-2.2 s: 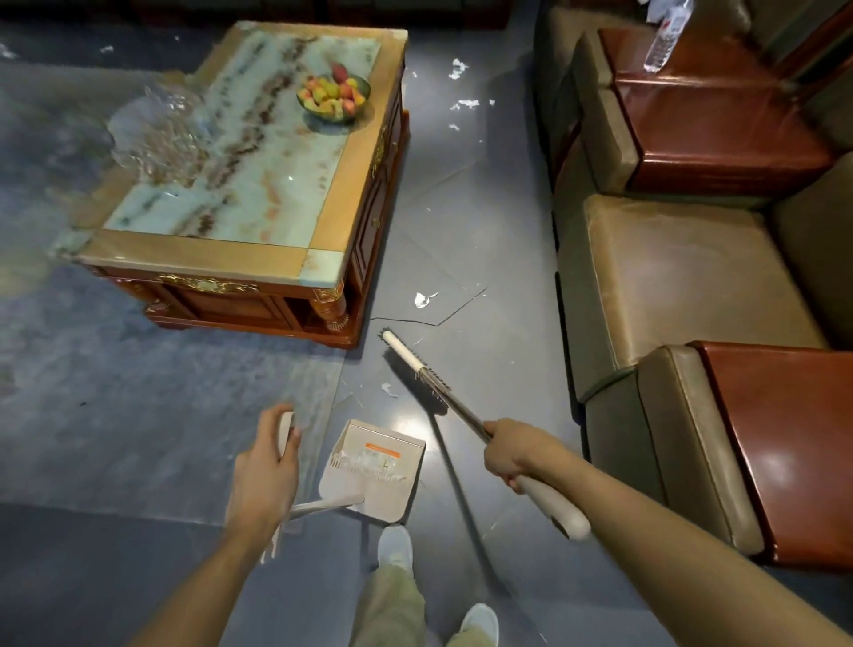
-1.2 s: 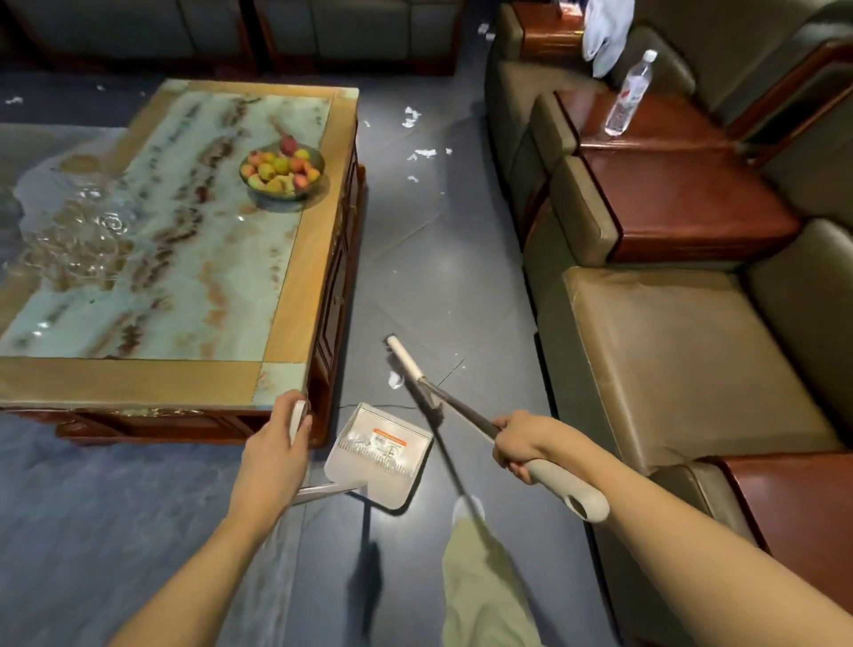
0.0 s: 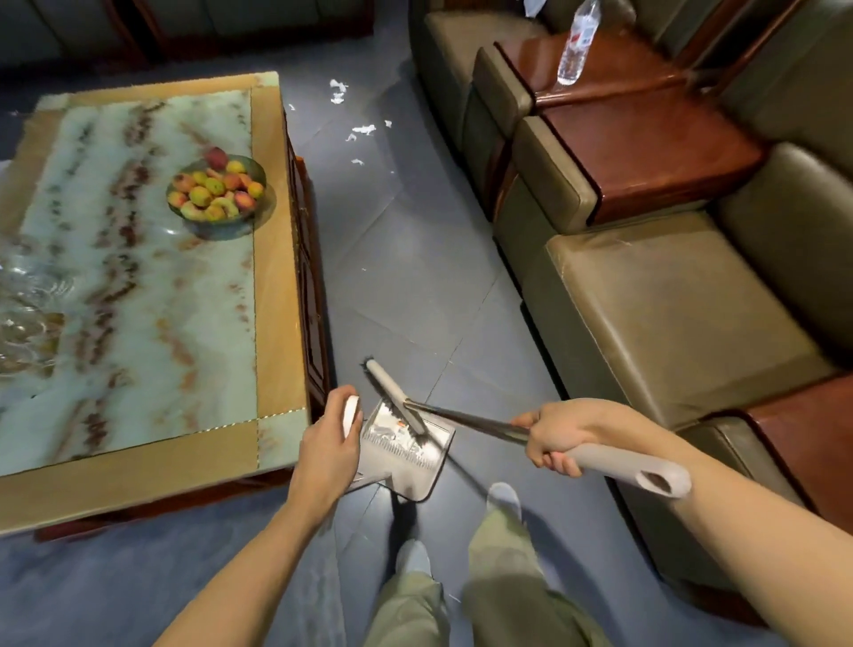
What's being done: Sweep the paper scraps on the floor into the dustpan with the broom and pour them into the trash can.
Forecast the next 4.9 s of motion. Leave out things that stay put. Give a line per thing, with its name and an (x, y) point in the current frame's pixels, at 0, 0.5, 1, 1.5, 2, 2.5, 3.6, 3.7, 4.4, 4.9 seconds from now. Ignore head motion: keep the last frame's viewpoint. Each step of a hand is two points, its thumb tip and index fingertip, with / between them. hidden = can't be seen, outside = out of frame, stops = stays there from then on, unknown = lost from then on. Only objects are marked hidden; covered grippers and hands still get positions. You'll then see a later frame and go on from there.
white broom with metal shaft: (473, 423) (599, 456) (578, 389) (492, 235) (410, 209) (387, 143) (396, 165) (394, 167) (409, 239) (444, 162)
beige long-handled dustpan: (403, 454) (499, 444) (529, 389) (430, 255) (384, 213) (353, 181) (354, 208) (352, 217) (353, 227) (377, 174)
left hand: (360, 411)/(362, 400) (478, 389)/(481, 379) (490, 323)/(490, 311) (381, 221)/(380, 211) (339, 169)/(339, 159) (308, 174)/(309, 165) (308, 198)/(306, 186) (306, 211)/(304, 199) (297, 211)/(295, 199) (327, 154)/(323, 150)
right hand: (542, 459)/(501, 435) (627, 517)/(613, 497) (618, 433)/(606, 425) (524, 265)/(514, 269) (434, 226)/(434, 218) (417, 155)/(414, 157) (431, 176)/(426, 173) (426, 176)/(422, 178) (452, 236)/(451, 238) (490, 162)/(485, 174)

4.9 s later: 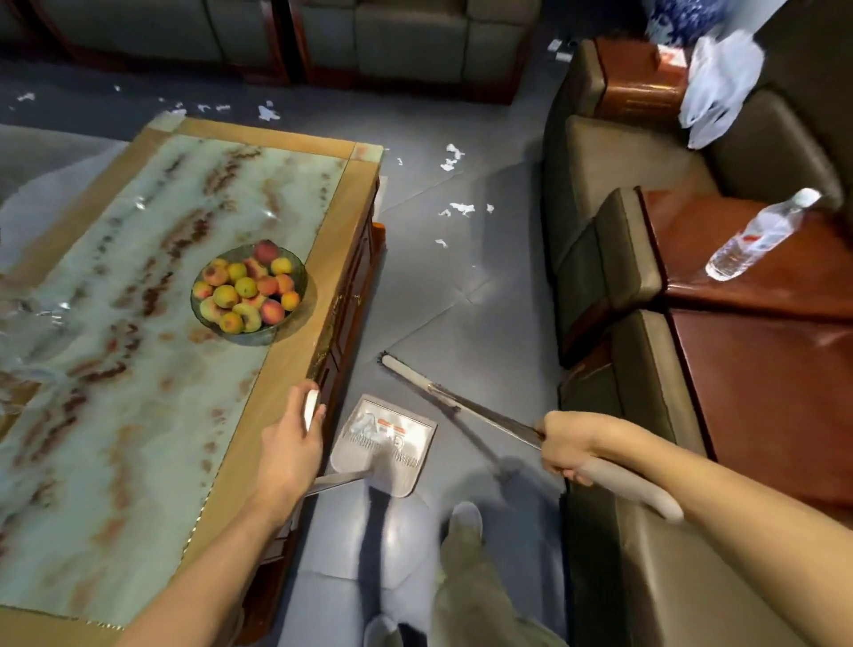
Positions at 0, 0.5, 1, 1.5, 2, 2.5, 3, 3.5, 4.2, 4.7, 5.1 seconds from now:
white broom with metal shaft: (496, 419) (462, 340) (495, 326) (512, 231) (530, 161) (534, 112) (508, 125) (523, 133) (487, 154) (474, 112) (441, 122)
beige long-handled dustpan: (382, 446) (409, 367) (441, 330) (472, 222) (470, 150) (480, 103) (479, 99) (471, 111) (446, 133) (430, 123) (422, 108)
left hand: (321, 402)/(321, 385) (340, 326)/(339, 316) (375, 292)/(370, 284) (426, 186)/(424, 175) (437, 120)/(437, 110) (448, 80)/(446, 79) (439, 69)/(438, 64) (443, 82)/(444, 77) (416, 94)/(416, 90) (400, 95)/(400, 92) (394, 84)/(393, 80)
right hand: (561, 465)/(549, 460) (475, 379)/(484, 380) (537, 357)/(535, 353) (533, 265)/(522, 264) (552, 189)/(548, 189) (546, 126)/(545, 133) (526, 133)/(524, 136) (553, 141)/(543, 151) (500, 171)/(496, 175) (489, 125)/(488, 125) (453, 140)/(453, 131)

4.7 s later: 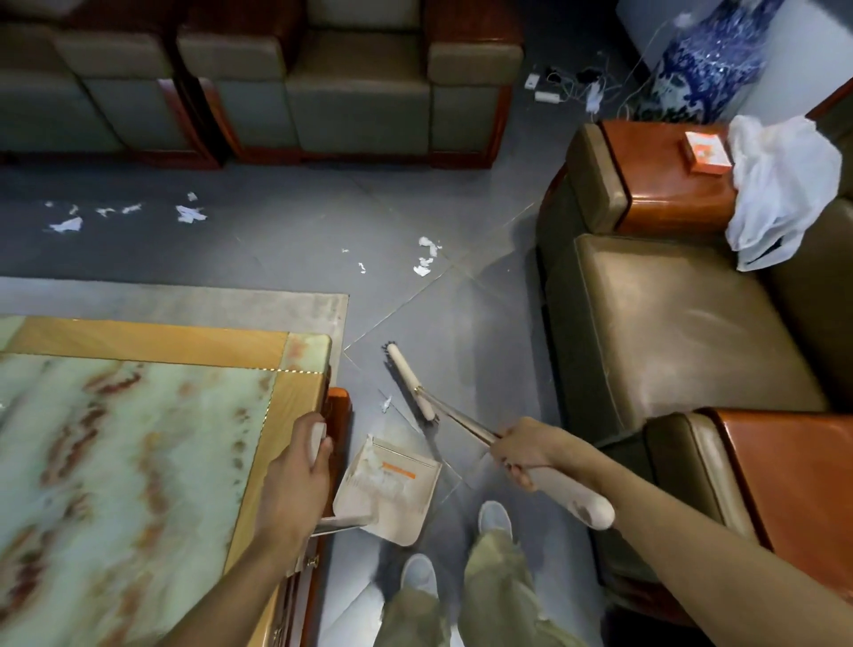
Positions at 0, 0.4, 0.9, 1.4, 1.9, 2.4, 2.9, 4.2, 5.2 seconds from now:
white broom with metal shaft: (467, 424) (408, 400) (484, 308) (538, 188) (505, 175) (483, 129) (482, 152) (421, 118) (439, 80)
beige long-handled dustpan: (388, 490) (372, 434) (416, 329) (458, 208) (447, 173) (446, 152) (449, 130) (417, 120) (402, 84)
left hand: (326, 435)/(325, 420) (316, 386)/(313, 375) (367, 295)/(366, 284) (412, 178)/(408, 167) (407, 143)/(404, 136) (411, 132)/(407, 121) (415, 126)/(413, 113) (372, 116)/(366, 110) (362, 75)/(357, 73)
right hand: (498, 457)/(497, 464) (432, 434)/(432, 430) (521, 331)/(523, 329) (556, 209)/(551, 215) (512, 197)/(513, 195) (506, 137)/(504, 145) (504, 158)/(508, 166) (456, 117)/(446, 125) (465, 79)/(458, 84)

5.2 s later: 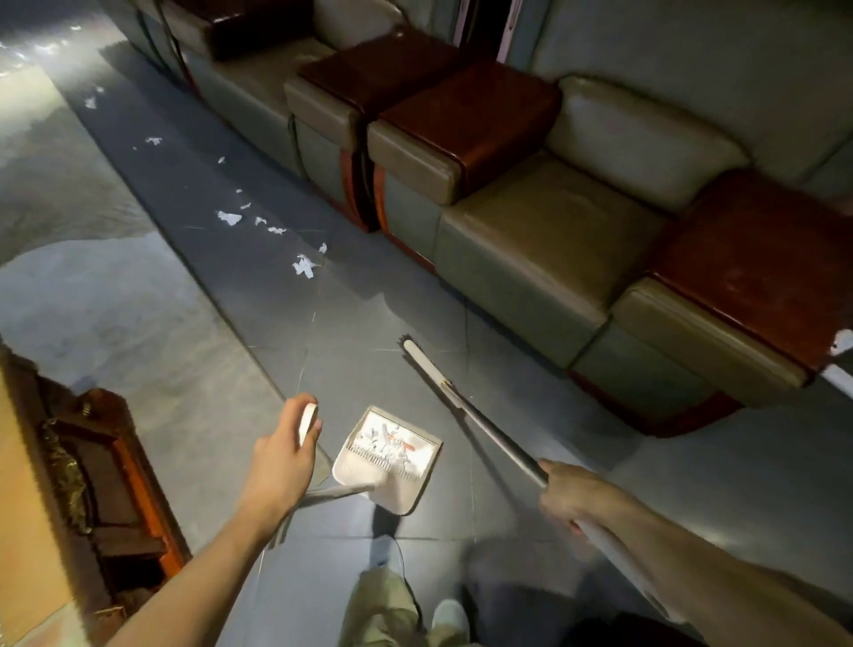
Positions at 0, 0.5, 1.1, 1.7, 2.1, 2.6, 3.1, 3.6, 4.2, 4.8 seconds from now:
white broom with metal shaft: (509, 447) (460, 425) (392, 304) (356, 166) (321, 150) (296, 135) (265, 82) (254, 100) (219, 57) (200, 67)
beige long-handled dustpan: (388, 459) (372, 393) (318, 315) (291, 185) (261, 152) (247, 132) (219, 88) (207, 78) (177, 72) (149, 66)
left hand: (319, 417)/(319, 405) (345, 325)/(345, 314) (272, 266)/(273, 255) (231, 164)/(226, 160) (211, 125)/(204, 125) (197, 106)/(191, 107) (167, 80)/(162, 74) (163, 57)/(157, 60) (126, 58)/(118, 56) (97, 52)/(92, 49)
right hand: (548, 491)/(535, 480) (475, 460)/(477, 456) (420, 336)/(416, 327) (387, 172)/(381, 177) (350, 152)/(347, 156) (326, 124)/(311, 134) (288, 75)/(280, 86) (276, 90)/(271, 101) (243, 48)/(233, 56) (221, 62)/(221, 71)

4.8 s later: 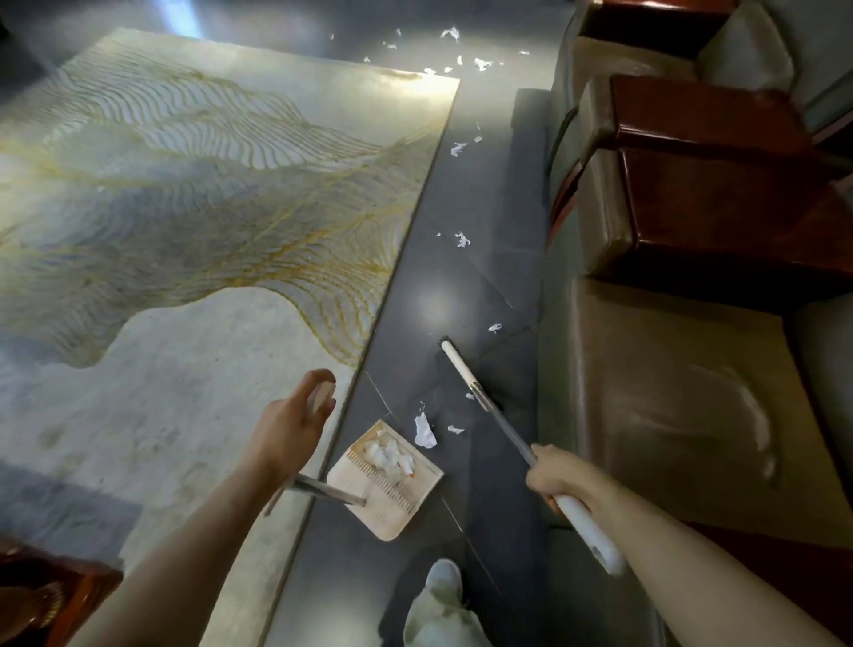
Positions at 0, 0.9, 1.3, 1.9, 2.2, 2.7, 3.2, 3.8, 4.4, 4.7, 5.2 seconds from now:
white broom with metal shaft: (509, 432) (474, 449) (528, 311) (529, 274) (490, 271) (505, 178) (506, 125) (471, 159) (474, 118) (460, 124) (476, 125)
beige long-handled dustpan: (385, 479) (393, 418) (447, 295) (458, 240) (445, 234) (434, 167) (444, 119) (430, 119) (418, 108) (425, 100) (436, 103)
left hand: (330, 394)/(331, 378) (347, 336)/(346, 321) (405, 241)/(405, 227) (434, 188)/(432, 179) (438, 172)/(437, 166) (408, 120)/(406, 114) (419, 82)/(419, 79) (416, 75)/(415, 73) (398, 71)/(397, 63) (402, 67)/(401, 58) (414, 70)/(413, 63)
right hand: (545, 486)/(538, 460) (515, 513)/(501, 451) (558, 348)/(547, 321) (556, 302)/(552, 290) (518, 293)/(512, 281) (526, 192)/(520, 184) (524, 132)/(517, 140) (495, 166)/(486, 167) (493, 126)/(487, 134) (483, 130)/(474, 140) (501, 128)/(488, 132)

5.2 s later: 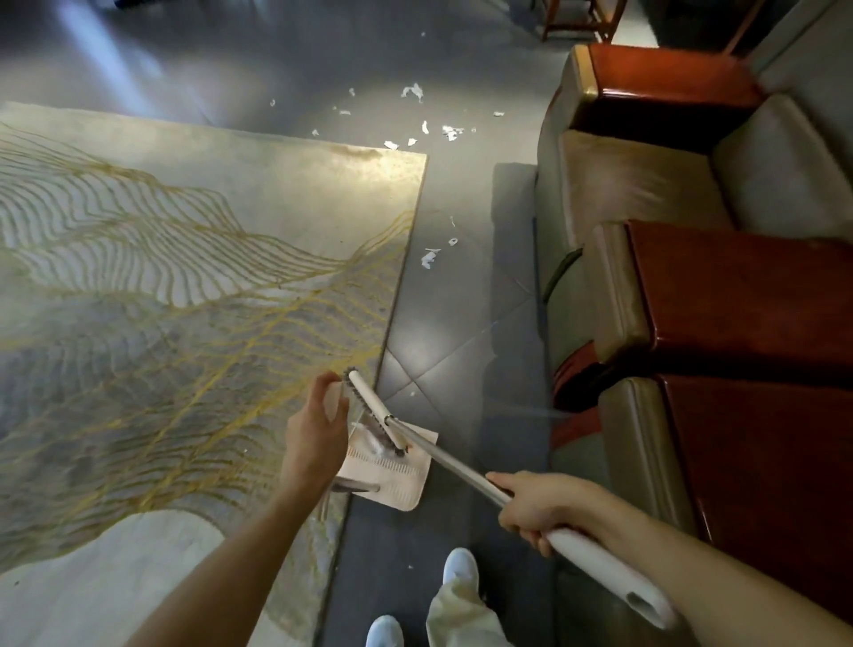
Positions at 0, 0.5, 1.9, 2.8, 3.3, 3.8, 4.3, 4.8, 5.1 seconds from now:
white broom with metal shaft: (461, 471) (513, 408) (534, 359) (503, 158) (497, 134) (477, 167) (500, 125) (523, 44) (524, 14)
beige long-handled dustpan: (388, 464) (431, 441) (449, 368) (448, 175) (447, 131) (442, 134) (450, 109) (476, 39) (477, 10)
left hand: (344, 393)/(342, 381) (380, 386)/(376, 373) (394, 315)/(391, 304) (418, 139)/(416, 134) (415, 109)/(412, 104) (414, 112)/(412, 108) (424, 86)/(425, 77) (451, 22)/(452, 13) outside
right hand: (507, 513)/(481, 467) (560, 444)/(529, 409) (591, 407)/(557, 368) (519, 177)/(514, 178) (512, 142)/(511, 149) (504, 173)/(495, 179) (528, 128)/(515, 134) (544, 51)/(535, 59) (539, 21)/(532, 31)

